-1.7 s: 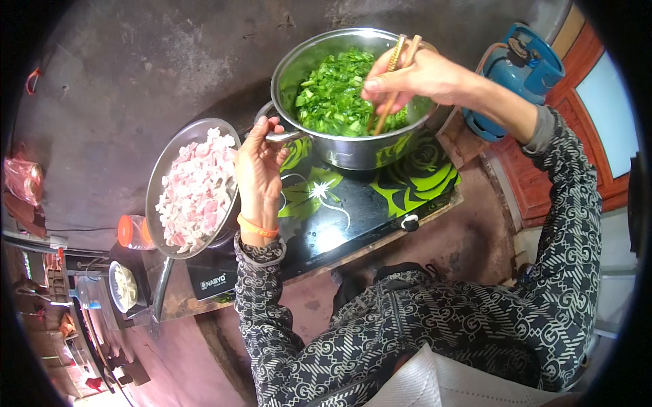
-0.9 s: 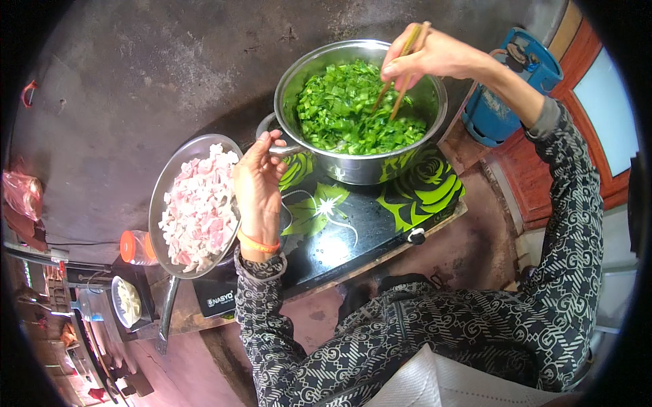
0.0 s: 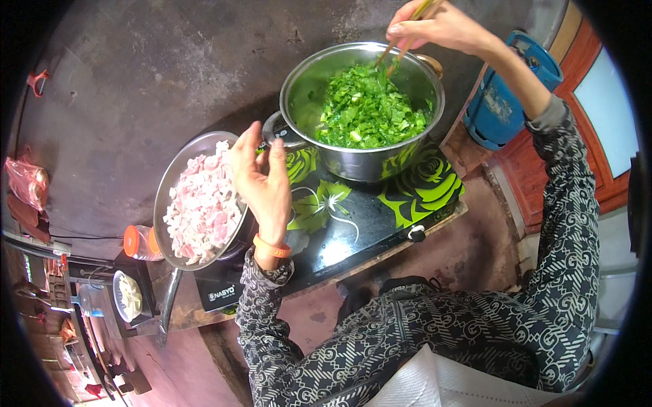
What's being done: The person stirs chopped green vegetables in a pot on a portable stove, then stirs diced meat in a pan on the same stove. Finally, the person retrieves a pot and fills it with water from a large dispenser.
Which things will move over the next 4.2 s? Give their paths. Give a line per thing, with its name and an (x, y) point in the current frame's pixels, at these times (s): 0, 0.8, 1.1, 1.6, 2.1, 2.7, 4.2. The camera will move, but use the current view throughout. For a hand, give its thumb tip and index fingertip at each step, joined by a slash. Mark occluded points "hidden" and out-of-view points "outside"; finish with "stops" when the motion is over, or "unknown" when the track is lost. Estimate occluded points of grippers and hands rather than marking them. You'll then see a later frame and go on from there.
pair of wooden chopsticks: (402, 36) (373, 80) (391, 37) (402, 93) (346, 87) (342, 71) (394, 36)
chopped green vegetables: (367, 109) (360, 120) (363, 112) (355, 112) (361, 122) (363, 117) (363, 109)
left hand: (276, 143)/(259, 125) (289, 155)/(288, 135) (277, 147)/(259, 128) (282, 142)/(267, 132) (281, 139)/(260, 126) stops
right hand: (394, 33)/(391, 39) (354, 90)/(355, 91) (384, 42)/(385, 46) (378, 90)/(380, 97) (330, 89)/(328, 95) (329, 78)/(329, 82) (385, 42)/(384, 44)

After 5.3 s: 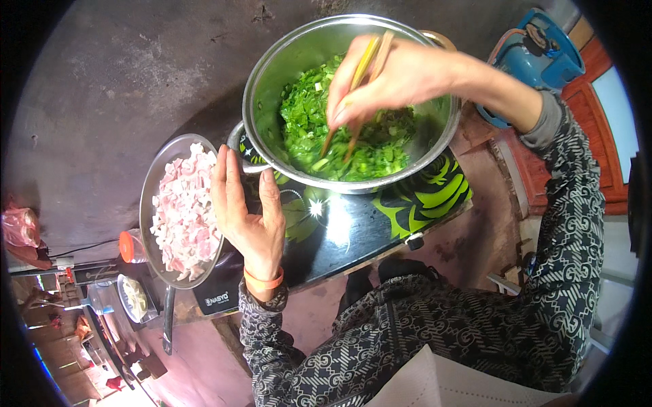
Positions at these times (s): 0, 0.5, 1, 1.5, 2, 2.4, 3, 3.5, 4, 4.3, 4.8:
pair of wooden chopsticks: (359, 94) (331, 34) (387, 57) (369, 12) (353, 63) (421, 43) (376, 30) (427, 83) (381, 92) (400, 45) (422, 51)
chopped green vegetables: (344, 127) (355, 120) (364, 127) (350, 111) (363, 122) (363, 107) (349, 112) (341, 109) (337, 130) (347, 109) (353, 105)
left hand: (265, 174)/(229, 149) (266, 173)/(229, 149) (267, 169)/(231, 147) (272, 171)/(232, 148) (276, 174)/(232, 146) (275, 173)/(236, 145) (276, 169)/(239, 144) stops
right hand: (340, 121)/(337, 117) (310, 43)/(310, 49) (366, 73)/(359, 78) (350, 20)/(348, 26) (337, 79)/(334, 78) (397, 52)/(400, 49) (349, 26)/(349, 29) (402, 89)/(402, 88) (359, 99)/(353, 103) (375, 52)/(374, 52) (399, 58)/(404, 54)

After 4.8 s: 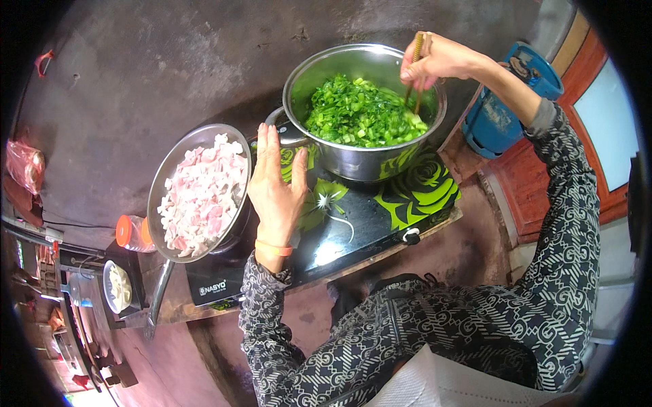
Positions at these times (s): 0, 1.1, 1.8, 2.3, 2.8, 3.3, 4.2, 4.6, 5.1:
pair of wooden chopsticks: (418, 73) (372, 38) (386, 52) (376, 90) (363, 69) (385, 87) (397, 86) (377, 92) (372, 58)
right hand: (400, 77)/(404, 76) (362, 32)/(362, 36) (367, 59)/(365, 63) (365, 96)/(361, 101) (351, 65)/(348, 68) (372, 91)/(368, 93) (382, 72)/(377, 78) (364, 98)/(361, 100) (361, 61)/(360, 64)

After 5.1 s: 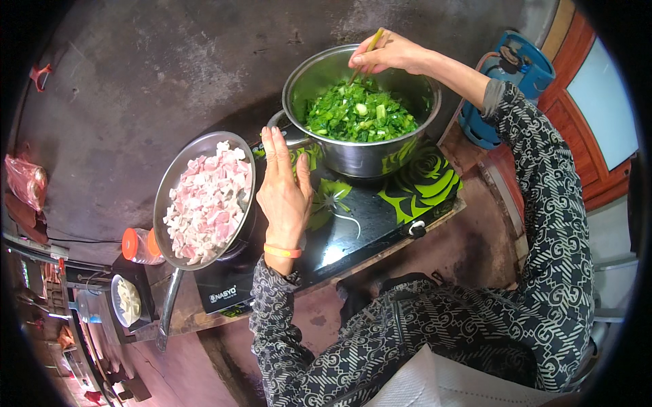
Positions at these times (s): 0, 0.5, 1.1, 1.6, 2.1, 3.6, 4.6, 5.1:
pair of wooden chopsticks: (365, 59) (369, 78) (339, 66) (401, 40) (395, 92) (371, 49) (371, 62) (413, 83)
right hand: (354, 63)/(353, 65) (355, 80)/(350, 83) (329, 69)/(326, 72) (386, 44)/(387, 46) (376, 89)/(372, 94) (359, 52)/(354, 54) (355, 60)/(353, 65) (394, 79)/(390, 83)

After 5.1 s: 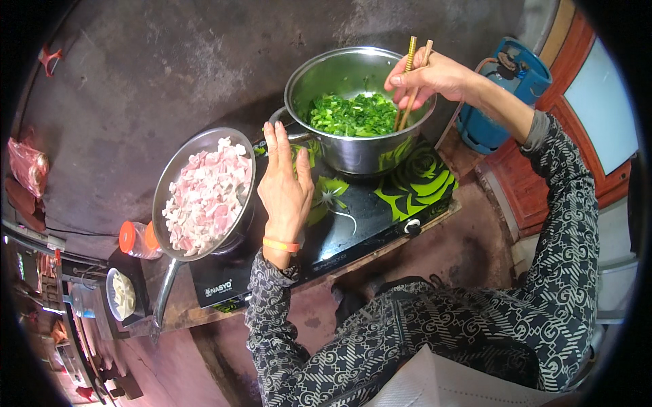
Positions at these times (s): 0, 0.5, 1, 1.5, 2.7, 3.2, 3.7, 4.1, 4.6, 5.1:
pair of wooden chopsticks: (411, 84) (372, 97) (399, 46) (398, 89) (360, 76) (352, 45) (390, 56) (370, 87) (423, 80) (376, 75)
left hand: (302, 151)/(278, 121) (299, 152)/(276, 123) (300, 152)/(279, 121) (301, 151)/(278, 120) (300, 154)/(274, 123) (300, 153)/(275, 122) (301, 154)/(275, 123) (298, 154)/(274, 123) (300, 154)/(275, 123) (313, 166)/(284, 133)
right hand: (393, 80)/(389, 84) (356, 109)/(349, 112) (386, 54)/(386, 53) (382, 80)/(380, 84) (348, 90)/(346, 92) (341, 49)/(343, 50) (366, 63)/(368, 66) (358, 90)/(356, 93) (406, 82)/(410, 83) (368, 69)/(365, 73)

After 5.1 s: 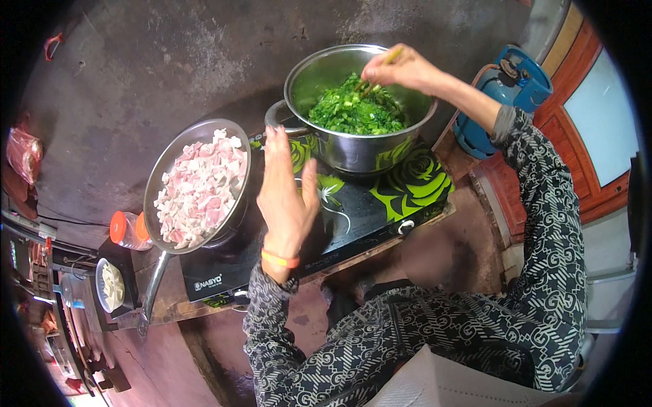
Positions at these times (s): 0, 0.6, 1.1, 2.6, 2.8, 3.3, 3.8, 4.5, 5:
pair of wooden chopsticks: (377, 73) (434, 52) (449, 58) (470, 72) (472, 60) (494, 45) (458, 29) (206, 234) (188, 208)
left hand: (310, 162)/(282, 127) (375, 241)/(352, 207) (386, 250)/(368, 219) (393, 256)/(386, 236) (380, 212)/(382, 200) (349, 92)/(346, 88) (346, 104)/(334, 89) (151, 311)/(133, 299) (166, 314)/(149, 298)
right hand: (370, 68)/(366, 71) (420, 42)/(418, 47) (438, 47)/(432, 49) (469, 52)/(457, 53) (475, 42)/(458, 44) (514, 32)/(492, 30) (485, 17)/(467, 12) (214, 232)/(204, 231) (191, 211)/(184, 208)

